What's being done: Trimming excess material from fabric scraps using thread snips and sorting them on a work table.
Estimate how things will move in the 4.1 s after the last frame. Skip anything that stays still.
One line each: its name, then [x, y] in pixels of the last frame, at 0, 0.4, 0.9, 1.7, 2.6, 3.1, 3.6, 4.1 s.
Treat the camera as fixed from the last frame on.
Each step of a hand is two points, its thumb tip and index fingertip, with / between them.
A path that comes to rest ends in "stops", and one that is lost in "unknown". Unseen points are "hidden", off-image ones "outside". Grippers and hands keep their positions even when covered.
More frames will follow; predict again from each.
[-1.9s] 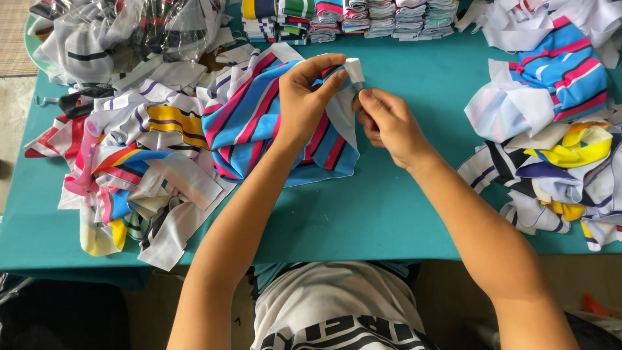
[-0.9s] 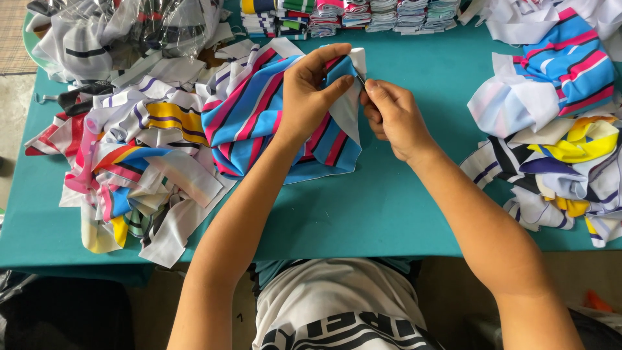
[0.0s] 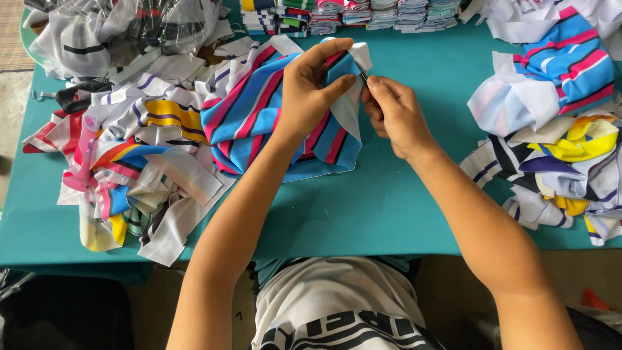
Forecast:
blue and pink striped fabric with white trim: [272, 112] [272, 111] [272, 112] [272, 112] [272, 112] [273, 111] [276, 110] [305, 88]
thread snips: [364, 78] [365, 76] [365, 77] [367, 76] [367, 74] [370, 75] [391, 67] [486, 28]
left hand: [355, 76]/[350, 42] [357, 77]/[351, 42] [358, 79]/[354, 44] [359, 82]/[356, 43] [360, 84]/[360, 43] [364, 87]/[364, 47] [366, 89]/[376, 49] [330, 109]/[355, 83]
right hand: [372, 79]/[367, 103] [372, 79]/[369, 104] [372, 79]/[369, 105] [372, 78]/[370, 105] [375, 77]/[369, 102] [377, 74]/[372, 101] [384, 69]/[390, 96] [459, 33]/[468, 52]

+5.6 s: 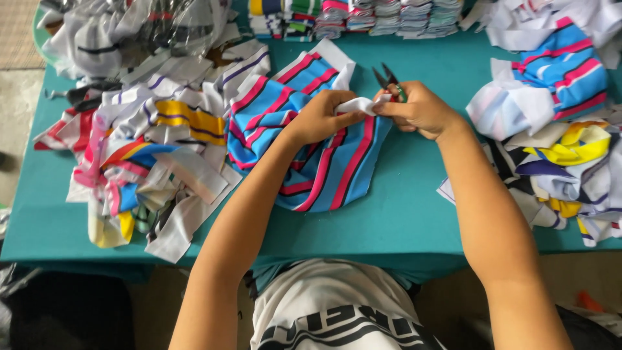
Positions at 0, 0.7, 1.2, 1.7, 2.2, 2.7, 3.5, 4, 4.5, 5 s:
thread snips: [393, 86] [393, 83] [391, 85] [393, 83] [396, 70] [393, 100] stops
left hand: [365, 114]/[362, 115] [363, 114]/[364, 115] [367, 114]/[368, 103] [355, 106]/[363, 81] [351, 101]/[369, 102] [365, 110]/[366, 94] [362, 114]/[368, 92] stops
right hand: [372, 107]/[377, 105] [371, 104]/[376, 105] [369, 105]/[376, 106] [373, 105]/[376, 104] [388, 88]/[381, 81] [399, 97]/[395, 108] [372, 96]/[377, 110] [375, 94]/[382, 108] [371, 95]/[380, 111] [369, 97]/[378, 111]

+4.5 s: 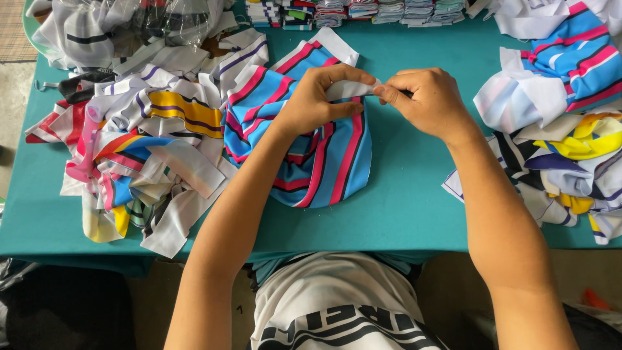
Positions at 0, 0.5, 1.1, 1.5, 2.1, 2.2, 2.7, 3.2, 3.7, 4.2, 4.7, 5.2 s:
blue and pink striped fabric with white trim: [306, 144] [307, 144] [306, 144] [306, 143] [306, 144] [307, 144] [307, 143] [306, 143] [305, 143] [306, 145] [325, 119] [315, 135]
thread snips: [397, 91] [396, 93] [395, 92] [394, 92] [393, 93] [394, 93] [393, 93] [392, 95] [432, 79] [417, 70] [492, 31] [440, 51]
left hand: [365, 109]/[372, 83] [365, 111]/[373, 83] [366, 110]/[373, 79] [366, 110]/[375, 80] [367, 114]/[376, 80] [367, 114]/[377, 81] [365, 115]/[376, 79] [367, 115]/[378, 79] [368, 115]/[378, 76] [374, 104]/[378, 69] [294, 92]/[273, 86] [383, 100]/[370, 94]
right hand: [374, 87]/[384, 104] [372, 90]/[381, 104] [370, 88]/[382, 105] [370, 90]/[378, 105] [368, 91]/[381, 109] [368, 91]/[383, 109] [367, 90]/[388, 111] [363, 93]/[377, 109] [415, 81]/[406, 92] [389, 85]/[398, 84] [467, 55]/[459, 69] [407, 64]/[397, 69]

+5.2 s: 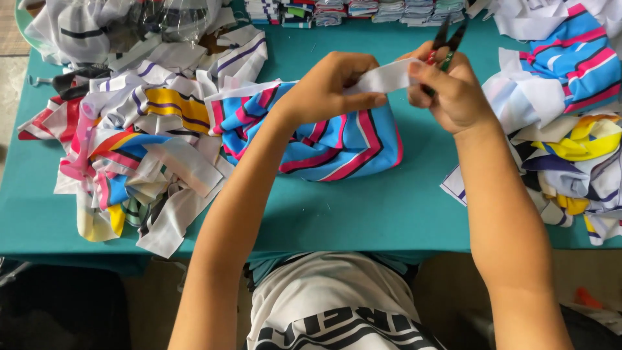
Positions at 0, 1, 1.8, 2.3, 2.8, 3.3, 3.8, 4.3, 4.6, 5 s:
thread snips: [442, 51] [423, 74] [398, 89] [406, 92] stops
left hand: [385, 99]/[372, 94] [366, 99]/[373, 78] [366, 110]/[383, 79] [366, 123]/[390, 89] [365, 124]/[388, 90] [365, 124]/[389, 87] [365, 122]/[388, 88] [364, 123]/[390, 83] stops
right hand: [409, 64]/[399, 68] [389, 111]/[404, 95] [395, 80]/[401, 88] [385, 90]/[415, 106] [387, 88]/[420, 106] [388, 86]/[419, 104] [385, 87]/[420, 105] [385, 87]/[419, 104] stops

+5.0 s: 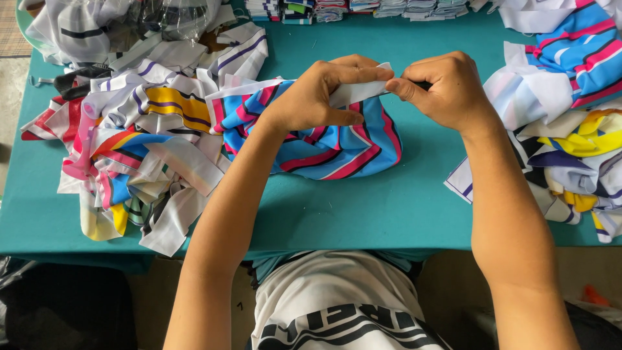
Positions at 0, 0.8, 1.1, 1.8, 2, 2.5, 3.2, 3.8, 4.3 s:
blue and pink striped fabric with white trim: [316, 136] [317, 136] [316, 136] [316, 136] [316, 136] [334, 124] [329, 109] [342, 88] [365, 86]
thread snips: [408, 87] [409, 85] [408, 86] [405, 87] [429, 83] [455, 52] [408, 90] [406, 82] [474, 34]
left hand: [364, 121]/[391, 76] [363, 121]/[390, 75] [364, 123]/[391, 75] [363, 122]/[392, 76] [363, 119]/[392, 72] [358, 100]/[365, 48] [298, 28]/[303, 53] [320, 77]/[314, 65] [301, 57]/[319, 65]
right hand: [384, 83]/[416, 101] [385, 81]/[422, 99] [382, 83]/[419, 100] [380, 86]/[413, 99] [402, 86]/[415, 100] [423, 80]/[415, 63] [403, 107]/[420, 108] [394, 99]/[405, 80] [451, 34]/[473, 18]

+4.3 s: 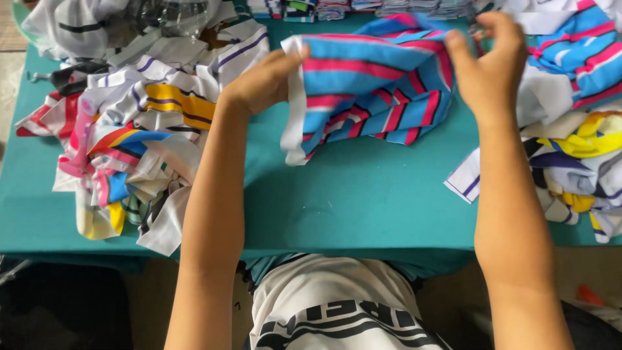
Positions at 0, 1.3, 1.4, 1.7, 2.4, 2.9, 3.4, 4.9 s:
blue and pink striped fabric with white trim: [369, 86] [376, 86] [376, 85] [380, 83] [402, 57] [400, 53] [399, 51] [411, 56]
thread snips: [478, 35] [434, 77] [430, 80] [447, 72] [371, 99] [414, 71] [411, 74] [368, 99]
left hand: [306, 54]/[324, 63] [332, 107]/[336, 102] [331, 122]/[330, 116] [346, 100]/[346, 118] [314, 48]/[319, 47] [358, 78]/[354, 83] [357, 86]/[360, 59] [358, 90]/[353, 39]
right hand: [455, 35]/[478, 19] [402, 107]/[416, 77] [405, 111]/[415, 82] [435, 79]/[427, 69] [373, 90]/[372, 121] [377, 82]/[380, 87] [381, 77]/[381, 92] [370, 101]/[354, 110]

